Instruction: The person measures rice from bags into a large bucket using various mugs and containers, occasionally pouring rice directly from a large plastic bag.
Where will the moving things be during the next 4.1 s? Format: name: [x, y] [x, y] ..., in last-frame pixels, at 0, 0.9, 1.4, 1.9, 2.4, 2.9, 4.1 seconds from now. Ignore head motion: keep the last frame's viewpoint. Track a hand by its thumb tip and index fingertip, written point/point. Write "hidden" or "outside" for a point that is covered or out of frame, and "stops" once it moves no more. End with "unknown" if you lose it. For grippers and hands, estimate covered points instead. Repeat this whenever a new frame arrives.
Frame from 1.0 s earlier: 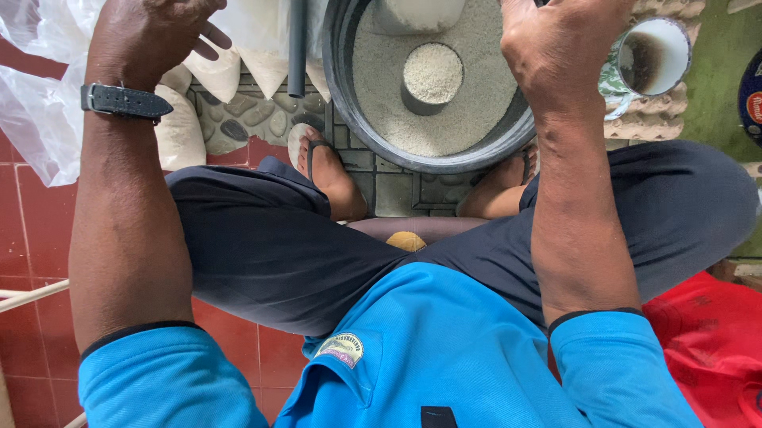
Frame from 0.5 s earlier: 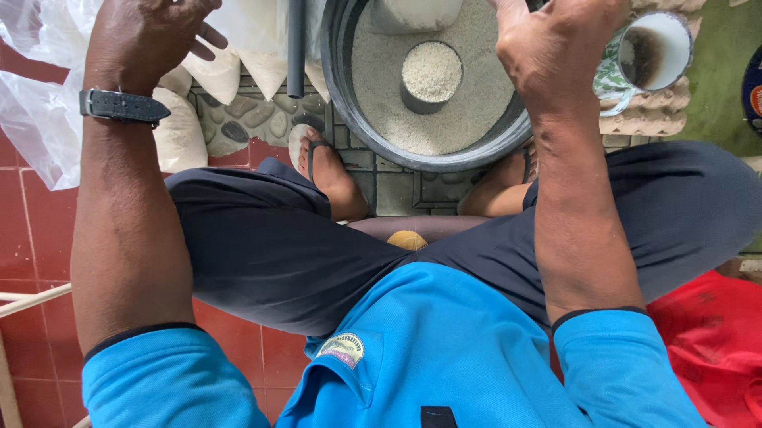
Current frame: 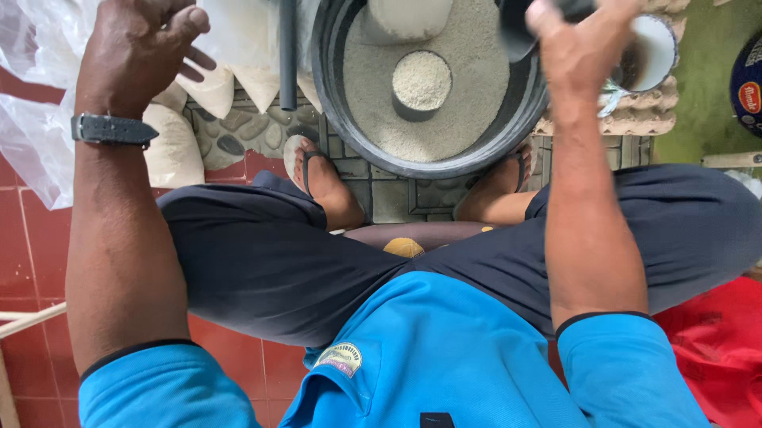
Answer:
gray plastic pipe: [287, 51] [287, 51] [287, 51] [289, 41] [399, 54] [412, 53] [420, 92]
left hand: [203, 12]/outside [245, 10]/[243, 9] [296, 85]/[268, 88] [265, 98]/[260, 83] [344, 72]/[353, 75] [368, 72]/[374, 54] [372, 89]/[379, 89]

